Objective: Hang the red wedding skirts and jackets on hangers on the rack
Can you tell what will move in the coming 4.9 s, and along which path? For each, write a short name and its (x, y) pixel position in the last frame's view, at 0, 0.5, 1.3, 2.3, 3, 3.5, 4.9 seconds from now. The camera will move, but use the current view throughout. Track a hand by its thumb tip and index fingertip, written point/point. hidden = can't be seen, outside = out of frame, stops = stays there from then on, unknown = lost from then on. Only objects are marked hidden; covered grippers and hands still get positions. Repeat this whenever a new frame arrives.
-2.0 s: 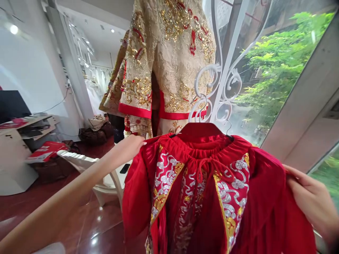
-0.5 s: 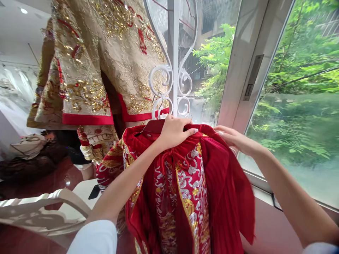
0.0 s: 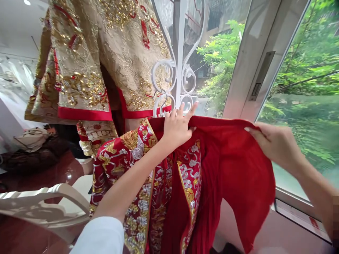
red jacket with gold and silver embroidery: (135, 180) (152, 177) (159, 188) (152, 188) (165, 178) (167, 177) (165, 188)
red skirt with silver floral panels: (212, 183) (174, 212) stops
dark red hanger: (158, 123) (158, 123) (164, 125) (164, 119) (167, 124) stops
left hand: (194, 127)/(196, 103) (182, 130)/(197, 131) (99, 153)/(98, 142) (110, 154)/(95, 160) (135, 138)/(131, 137) (136, 125)/(123, 138) (103, 147)/(107, 158)
right hand: (247, 131)/(244, 135) (203, 154)/(202, 147) (174, 145)/(177, 145) (159, 124)/(164, 115) (174, 127)/(174, 126) (173, 109)/(184, 116) (194, 139)/(190, 142)

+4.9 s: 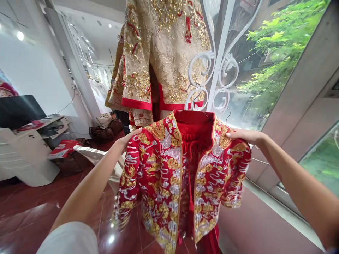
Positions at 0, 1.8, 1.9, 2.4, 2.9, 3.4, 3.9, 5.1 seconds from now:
red jacket with gold and silver embroidery: (185, 176) (200, 179) (200, 176) (187, 166) (187, 162) (190, 162) (189, 159) (186, 158)
left hand: (144, 129)/(145, 138) (193, 177)/(190, 171) (192, 179)/(190, 175) unknown
right hand: (223, 135)/(218, 139) (193, 174)/(190, 176) (191, 173)/(189, 172) (210, 206)/(208, 199) (209, 228)/(206, 224) outside/(214, 244) outside/(215, 252) outside

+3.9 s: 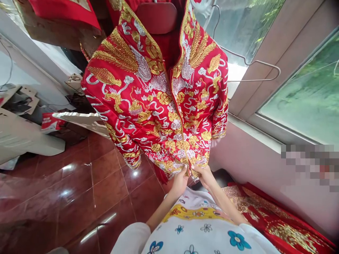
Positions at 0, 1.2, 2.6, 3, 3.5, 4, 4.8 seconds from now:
red jacket with gold and silver embroidery: (169, 99) (167, 100) (167, 108) (170, 107) (169, 113) (165, 108) (188, 162)
red skirt with silver floral panels: (162, 176) (162, 176) (162, 176) (173, 170) (181, 178) (169, 170) hidden
dark red hanger: (156, 17) (156, 17) (156, 17) (158, 14) (155, 16) (156, 6) (186, 129)
right hand: (192, 167)/(193, 160) (187, 164)/(189, 170) (198, 54)/(204, 28) (203, 47)/(202, 45) (231, 37)/(219, 58) (205, 37)/(222, 46) (214, 138)/(216, 137)

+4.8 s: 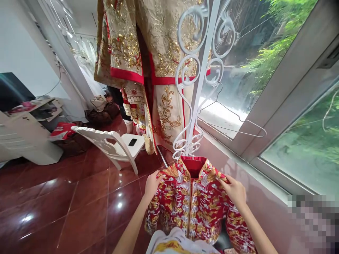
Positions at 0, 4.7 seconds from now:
red jacket with gold and silver embroidery: (192, 201) (195, 171)
right hand: (220, 178)/(221, 176) (283, 177)/(268, 172)

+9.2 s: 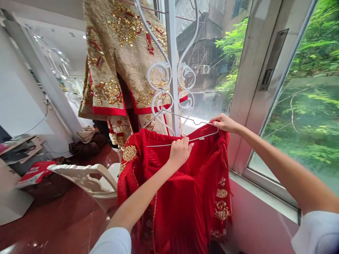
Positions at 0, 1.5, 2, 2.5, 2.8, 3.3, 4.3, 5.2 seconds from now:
red pleated skirt with gold motifs: (177, 190) (166, 181) (169, 186) (176, 181) (177, 173) (177, 170) (179, 168) (177, 167)
white wire hanger: (177, 129) (158, 128) (165, 129) (168, 129) stops
right hand: (208, 123)/(211, 129) (155, 111)/(168, 118) (173, 119)/(174, 114) (190, 134)/(192, 125) (200, 173)/(204, 167) (200, 191)/(203, 191) (180, 200)/(182, 205) (180, 175)/(182, 182)

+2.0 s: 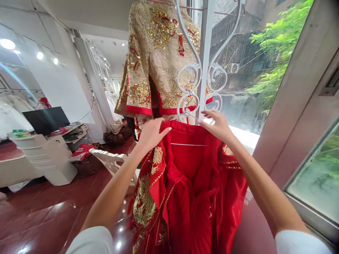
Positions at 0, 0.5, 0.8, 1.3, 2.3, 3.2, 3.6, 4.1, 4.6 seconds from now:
red pleated skirt with gold motifs: (188, 190) (196, 187) (196, 178) (196, 175) (197, 172) stops
left hand: (170, 128)/(166, 123) (171, 137)/(168, 135) (180, 194)/(173, 189) (183, 207)/(182, 212) (194, 216)/(196, 213) (196, 209)/(193, 215) (196, 180)/(196, 184) (201, 208)/(203, 216) (195, 191)/(196, 193)
right hand: (198, 122)/(200, 116) (216, 140)/(219, 131) (222, 184)/(227, 179) (221, 205)/(223, 205) (195, 207)/(198, 213) (200, 182)/(201, 189) (200, 183)/(203, 190) (196, 194)/(196, 196) (195, 198)/(197, 204)

